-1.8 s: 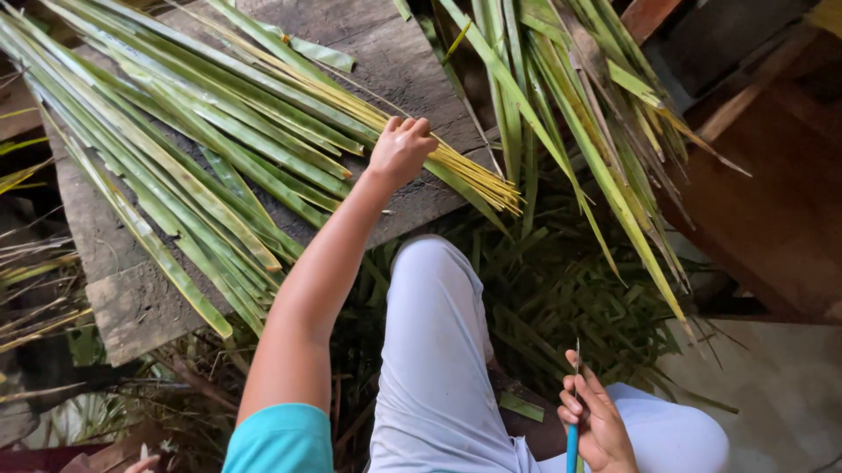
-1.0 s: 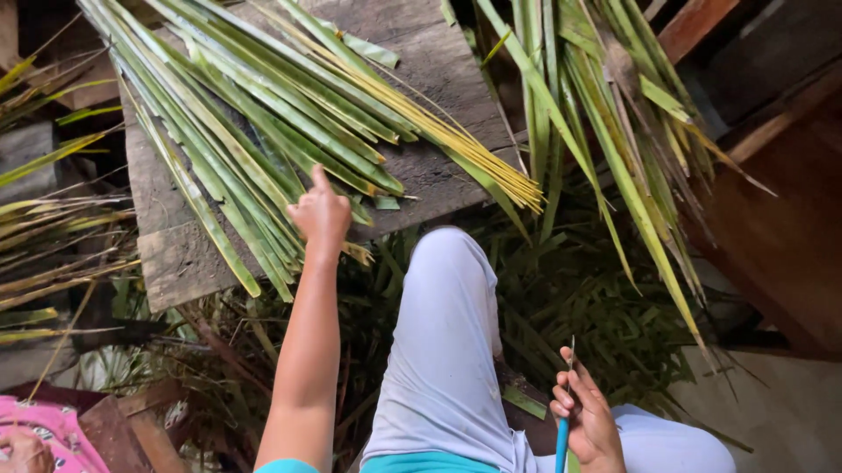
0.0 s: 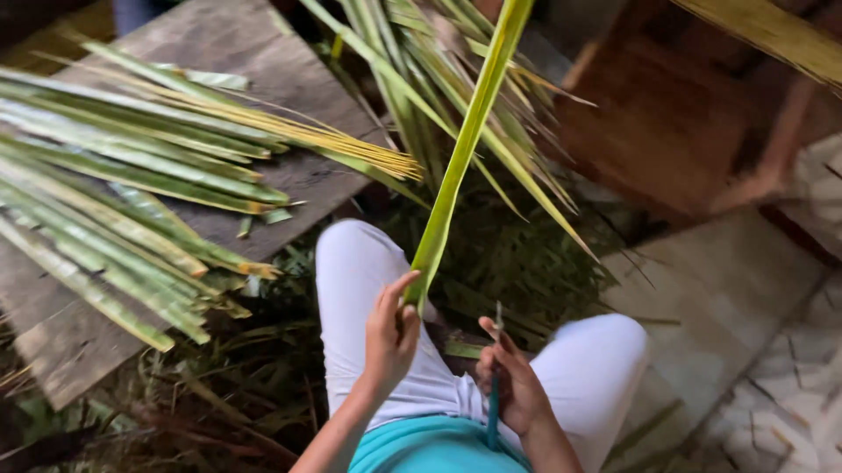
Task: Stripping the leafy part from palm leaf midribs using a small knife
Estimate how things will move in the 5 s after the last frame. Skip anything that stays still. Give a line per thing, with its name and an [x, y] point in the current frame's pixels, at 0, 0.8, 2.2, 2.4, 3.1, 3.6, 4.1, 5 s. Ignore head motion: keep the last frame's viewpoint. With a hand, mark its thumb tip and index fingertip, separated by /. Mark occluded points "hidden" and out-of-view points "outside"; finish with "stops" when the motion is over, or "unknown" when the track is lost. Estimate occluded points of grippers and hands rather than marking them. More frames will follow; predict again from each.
small knife with blue handle: [496, 374] [512, 366] [544, 356] [526, 379] [530, 360] [565, 327] [534, 344] [559, 291]
green palm leaf with midrib: [474, 131] [692, 218] [656, 243] [700, 244] [654, 239] [614, 279] [581, 278] [541, 291]
left hand: [411, 313]/[417, 276] [499, 344]/[497, 341] [496, 355]/[498, 364] [501, 347]/[508, 354] [489, 346]/[501, 321] [453, 367]/[463, 367] [481, 342]/[495, 324] [457, 348]/[474, 331]
right hand: [497, 347]/[485, 322] [505, 355]/[504, 313] [539, 356]/[536, 316] [514, 369]/[506, 329] [522, 330]/[516, 322] [567, 299]/[571, 276] [544, 301]/[541, 281] [570, 251]/[567, 234]

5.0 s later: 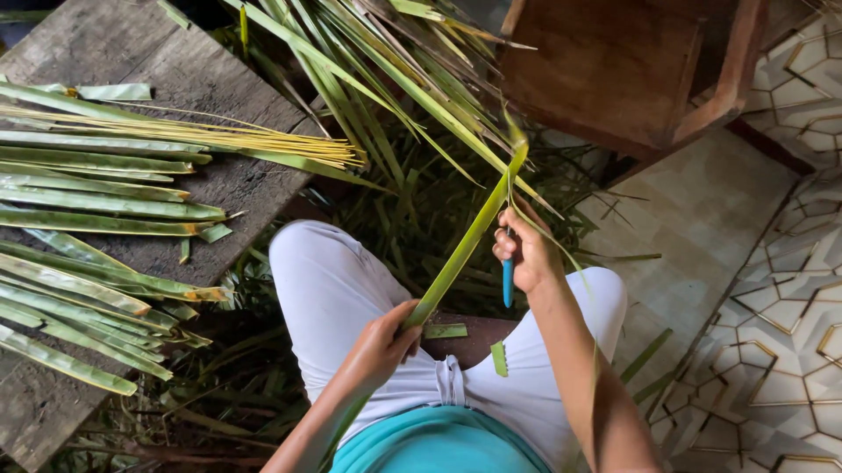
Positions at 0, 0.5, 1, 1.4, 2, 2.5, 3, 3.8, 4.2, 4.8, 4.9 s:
small knife with blue handle: [508, 252] [533, 205] [501, 257] [488, 330] [466, 332] [474, 339] [468, 305] [543, 229] [502, 309] [501, 322] [518, 302]
green palm leaf with midrib: [447, 273] [402, 276] [414, 275] [446, 265] [456, 280] [460, 293] [455, 288] [401, 288] [430, 279] [446, 308] [445, 312]
left hand: [414, 334]/[428, 313] [385, 333]/[396, 316] [394, 310]/[410, 301] [419, 312]/[427, 294] [439, 303]/[440, 307] [433, 301]/[432, 325] [440, 301]/[444, 304] [395, 297]/[392, 330] [431, 304]/[434, 274] [443, 325]/[442, 331] [436, 328]/[445, 337]
right hand: [510, 210]/[506, 193] [539, 174]/[544, 158] [491, 276]/[501, 235] [476, 307]/[468, 273] [453, 313]/[451, 315] [461, 318]/[448, 302] [463, 302]/[455, 290] [533, 241]/[526, 223] [487, 284]/[481, 251] [492, 285]/[482, 254] [514, 271]/[503, 242]

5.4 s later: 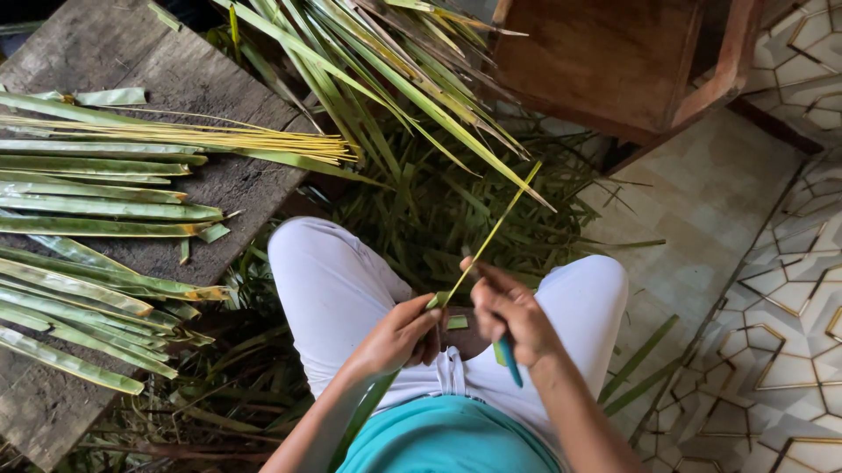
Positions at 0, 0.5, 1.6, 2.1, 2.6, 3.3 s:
small knife with blue handle: [493, 319] [476, 339] [525, 298] [501, 330] [498, 330] [511, 317]
green palm leaf with midrib: [441, 302] [444, 279] [441, 311] [445, 308] [442, 310] [438, 297]
left hand: [437, 311]/[441, 327] [427, 307]/[429, 260] [428, 332]/[441, 309] [439, 323]/[447, 325] [436, 325]/[447, 322] [421, 319]/[435, 273]
right hand: [483, 294]/[468, 265] [457, 312]/[447, 278] [520, 271]/[503, 239] [487, 304]/[466, 276] [483, 304]/[461, 278] [499, 289]/[481, 261]

